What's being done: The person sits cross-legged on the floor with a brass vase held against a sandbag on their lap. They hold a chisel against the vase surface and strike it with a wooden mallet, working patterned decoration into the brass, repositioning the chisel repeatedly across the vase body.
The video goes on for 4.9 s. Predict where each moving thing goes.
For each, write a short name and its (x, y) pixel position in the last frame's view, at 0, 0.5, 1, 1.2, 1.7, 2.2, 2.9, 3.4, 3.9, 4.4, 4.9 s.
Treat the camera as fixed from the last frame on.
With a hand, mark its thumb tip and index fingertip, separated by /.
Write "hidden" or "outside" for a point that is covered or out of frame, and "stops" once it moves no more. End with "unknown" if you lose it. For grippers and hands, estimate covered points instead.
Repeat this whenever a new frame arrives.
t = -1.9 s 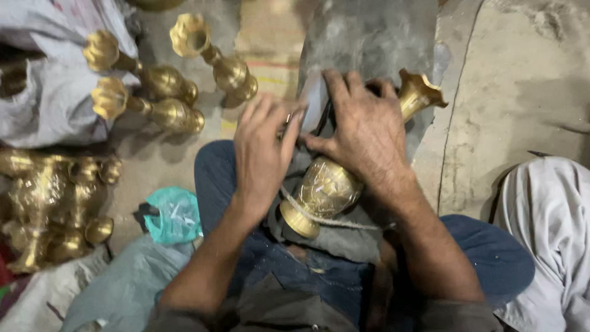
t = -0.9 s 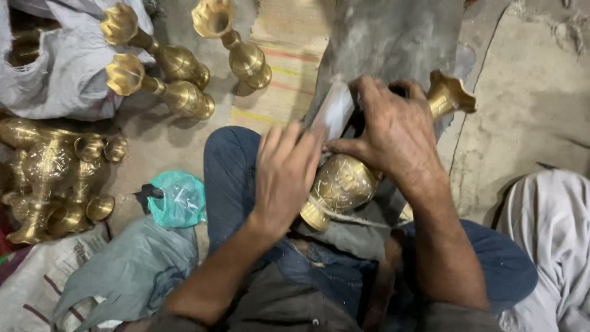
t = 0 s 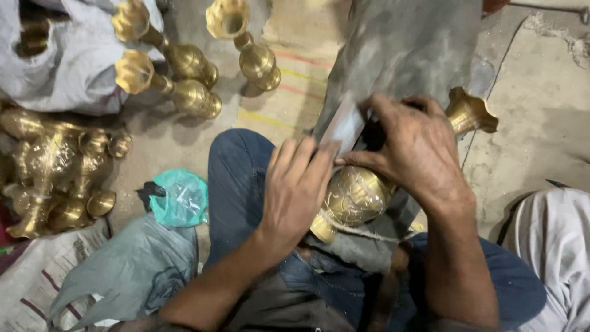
grey sharpening stone: (344, 127) (339, 138) (339, 142) (348, 141) (349, 139) (352, 136) (349, 139) (349, 135) (343, 133) (349, 132) (347, 129)
left hand: (330, 167)/(334, 142) (330, 173)/(333, 154) (328, 176)/(332, 153) (337, 173)/(338, 152) (339, 161)/(339, 140) (339, 150)/(341, 128) (340, 128)/(344, 112) (328, 150)/(338, 122) (329, 151)/(339, 125) (335, 146)/(339, 123) (333, 143)/(339, 116)
right hand: (340, 162)/(369, 110) (342, 162)/(364, 120) (348, 161)/(350, 107) (351, 166)/(353, 112) (352, 162)/(376, 108) (351, 162)/(372, 117) (348, 161)/(371, 116) (341, 159)/(367, 113) (343, 159)/(363, 103) stops

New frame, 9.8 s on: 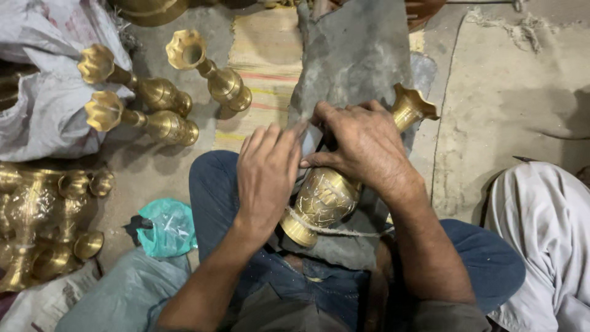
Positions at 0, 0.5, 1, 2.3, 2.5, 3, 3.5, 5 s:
left hand: (297, 152)/(297, 127) (296, 154)/(293, 141) (297, 152)/(294, 137) (297, 152)/(292, 140) (296, 153)/(291, 144) (296, 149)/(294, 135) (295, 155)/(288, 146) (296, 148)/(295, 130)

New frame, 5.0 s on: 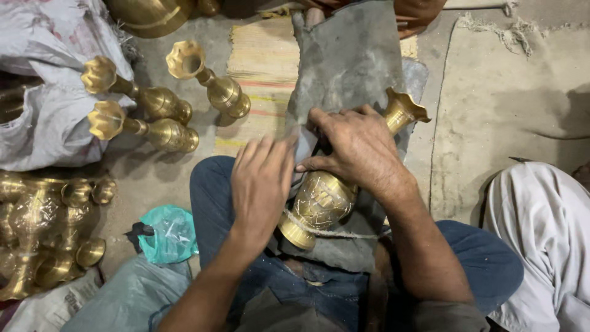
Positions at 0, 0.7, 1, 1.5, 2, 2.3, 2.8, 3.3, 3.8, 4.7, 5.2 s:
left hand: (292, 151)/(291, 134) (291, 160)/(289, 145) (291, 159)/(290, 140) (293, 159)/(289, 146) (299, 140)/(295, 127) (293, 150)/(289, 139) (287, 158)/(283, 153) (288, 152)/(284, 139) (295, 151)/(296, 133) (292, 164)/(291, 149) (294, 163)/(292, 147)

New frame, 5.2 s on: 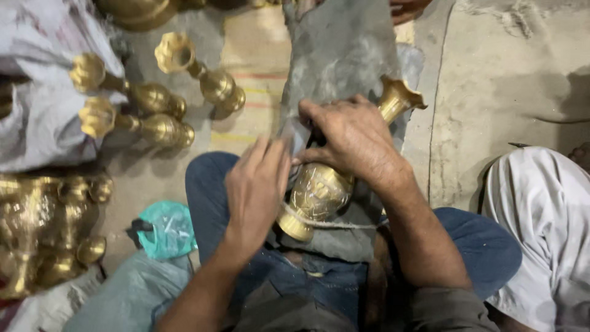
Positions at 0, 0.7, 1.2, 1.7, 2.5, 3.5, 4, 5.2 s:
grey sharpening stone: (296, 136) (294, 139) (298, 138) (292, 139) (296, 137) (290, 144) (262, 141) (256, 151)
small metal chisel: hidden hidden hidden hidden hidden (265, 145) (241, 136) (263, 177)
wooden mallet stick: (376, 284) (376, 284) (376, 284) (376, 284) (376, 284) (376, 284) (376, 284) (363, 204)
left hand: (288, 155)/(285, 138) (285, 158)/(285, 139) (284, 152)/(281, 136) (284, 158)/(282, 141) (284, 157)/(284, 142) (292, 163)/(268, 155) (266, 129)/(251, 131) (276, 191)/(278, 179)
right hand: (298, 165)/(307, 116) (296, 166)/(308, 114) (298, 167)/(309, 117) (294, 166)/(304, 112) (297, 167)/(307, 118) (294, 132)/(312, 115) (417, 226)/(416, 252) (321, 201)/(352, 175)

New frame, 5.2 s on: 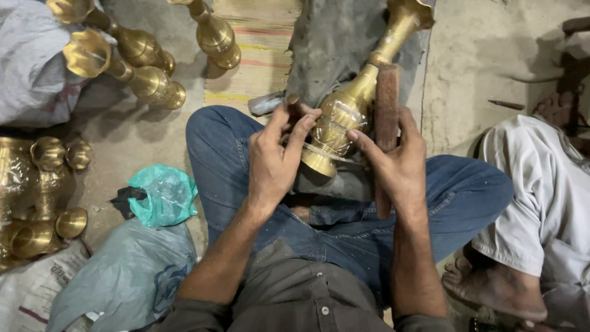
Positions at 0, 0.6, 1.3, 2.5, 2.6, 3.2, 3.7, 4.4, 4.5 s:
engraved brass vase: (356, 100) (340, 97) (338, 94) stops
small metal chisel: (294, 106) (290, 122) (296, 120) (273, 124) (262, 118) (244, 116) (238, 117) (241, 114) (243, 114)
wooden mallet stick: (386, 136) (380, 135) (380, 154) (417, 191) (407, 207) (365, 243) stops
left hand: (309, 118)/(308, 110) (302, 132)/(302, 121) (302, 130)/(298, 113) (286, 126)/(287, 118) (279, 122)/(276, 110) (261, 120)/(258, 111) (251, 112)/(246, 108) stops
right hand: (350, 132)/(376, 108) (348, 130)/(370, 110) (350, 135)/(360, 130) (394, 187)/(405, 158) (383, 213)/(392, 182) (333, 183)/(339, 168) (347, 173)/(352, 165) stops

